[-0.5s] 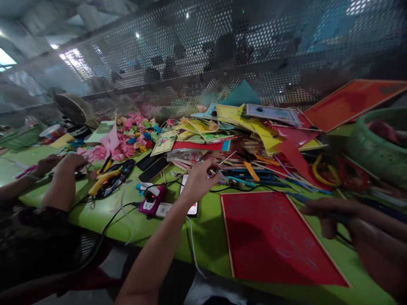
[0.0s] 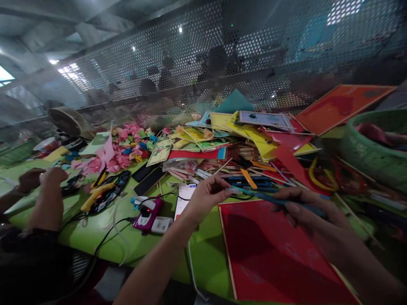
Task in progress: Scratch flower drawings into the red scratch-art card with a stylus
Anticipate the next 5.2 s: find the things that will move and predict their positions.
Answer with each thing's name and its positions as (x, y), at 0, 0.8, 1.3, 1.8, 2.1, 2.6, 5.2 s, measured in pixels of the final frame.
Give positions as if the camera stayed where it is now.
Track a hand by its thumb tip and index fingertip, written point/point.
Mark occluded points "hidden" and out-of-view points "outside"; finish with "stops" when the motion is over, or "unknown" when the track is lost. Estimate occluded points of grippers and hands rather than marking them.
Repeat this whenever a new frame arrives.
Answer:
blue pen: (286, 204) (280, 211) (281, 217) (297, 204) (269, 186) (229, 177) hidden
left hand: (237, 192)/(227, 189) (247, 203)/(243, 200) (248, 206)/(245, 206) (257, 213)/(249, 205) (269, 248)/(258, 242) (259, 238)/(251, 234) unknown
right hand: (285, 203)/(277, 197) (279, 211)/(269, 205) (281, 217)/(271, 216) (296, 203)/(298, 202) (264, 187)/(263, 184) (227, 177)/(223, 176) (200, 218)/(196, 223)

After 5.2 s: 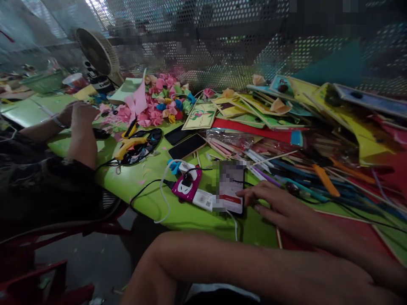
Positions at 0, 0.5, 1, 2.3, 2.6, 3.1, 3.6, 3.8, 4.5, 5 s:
purple pen: (267, 178) (267, 178) (269, 175) (322, 184) (367, 202) outside outside outside outside outside
right hand: (256, 206)/(249, 209) (315, 184)/(309, 182) (278, 180)/(277, 180) (331, 197)/(337, 200) (361, 214)/(359, 216) (401, 249)/(399, 216) outside outside outside outside

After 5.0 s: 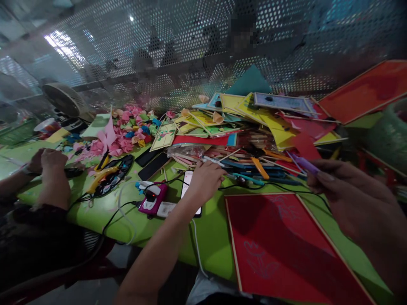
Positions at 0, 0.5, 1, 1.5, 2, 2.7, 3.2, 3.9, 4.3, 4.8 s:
purple pen: (305, 165) (299, 171) (283, 183) (286, 189) (282, 192) (279, 198) (276, 169) (226, 155) stops
left hand: (221, 178)/(225, 177) (226, 179)/(228, 179) (232, 177)/(234, 176) (246, 183)/(246, 180) (251, 186)/(253, 184) (257, 194)/(253, 194) (273, 227)/(263, 218) (279, 246)/(269, 235) stops
right hand: (314, 175)/(311, 165) (304, 179)/(299, 170) (287, 184)/(281, 179) (282, 188)/(273, 186) (278, 193)/(269, 189) (276, 198)/(267, 198) (289, 175)/(279, 168) (232, 154)/(231, 154) (232, 165)/(231, 166) (231, 169)/(232, 167)

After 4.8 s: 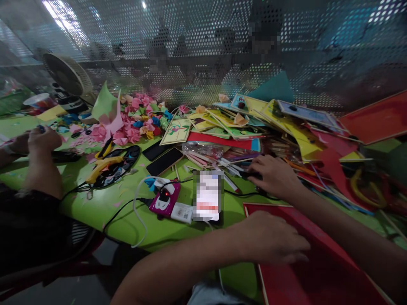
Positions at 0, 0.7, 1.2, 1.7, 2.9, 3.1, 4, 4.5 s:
white pen with teal trim: hidden hidden hidden hidden (302, 191) (282, 173) (260, 166) (260, 166)
left hand: (313, 265)/(298, 252) (309, 263)/(292, 250) (308, 266)/(294, 252) outside (317, 240)/(343, 222) (324, 260)/(357, 253) (341, 270)/(341, 274) (280, 192)/(283, 176)
right hand: (250, 175)/(250, 172) (239, 173)/(239, 169) (237, 171)/(235, 169) (236, 172)/(232, 170) (308, 191)/(302, 187) (288, 175)/(283, 172) (235, 184)/(234, 183) unknown

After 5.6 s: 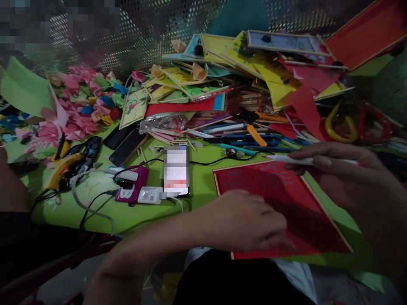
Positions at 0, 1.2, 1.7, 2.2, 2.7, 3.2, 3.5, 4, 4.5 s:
white stylus pen: (308, 161) (262, 184) (261, 184) (261, 183) (286, 170) (296, 173) (286, 180) (275, 191) (270, 123)
left hand: (294, 245)/(266, 230) (309, 285)/(289, 259) (314, 288)/(287, 259) (316, 294)/(285, 258) (291, 227)/(270, 222) (252, 175)/(251, 175) (264, 184)/(259, 183) (255, 183)/(257, 179) (276, 217)/(273, 208)
right hand: (307, 157)/(296, 157) (255, 182)/(248, 180) (253, 182)/(247, 181) (254, 181)/(247, 180) (277, 169)/(274, 166) (293, 171)/(288, 171) (290, 179)/(279, 182) (279, 187)/(265, 189) (286, 123)/(272, 121)

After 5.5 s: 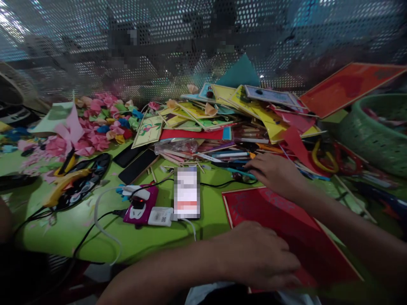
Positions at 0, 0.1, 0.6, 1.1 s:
left hand: (304, 293)/(282, 270) (303, 289)/(280, 269) (299, 283)/(281, 265) (302, 285)/(286, 269)
right hand: (250, 171)/(246, 170) (251, 169)/(247, 168) (250, 166)/(246, 163) (236, 162)/(230, 159)

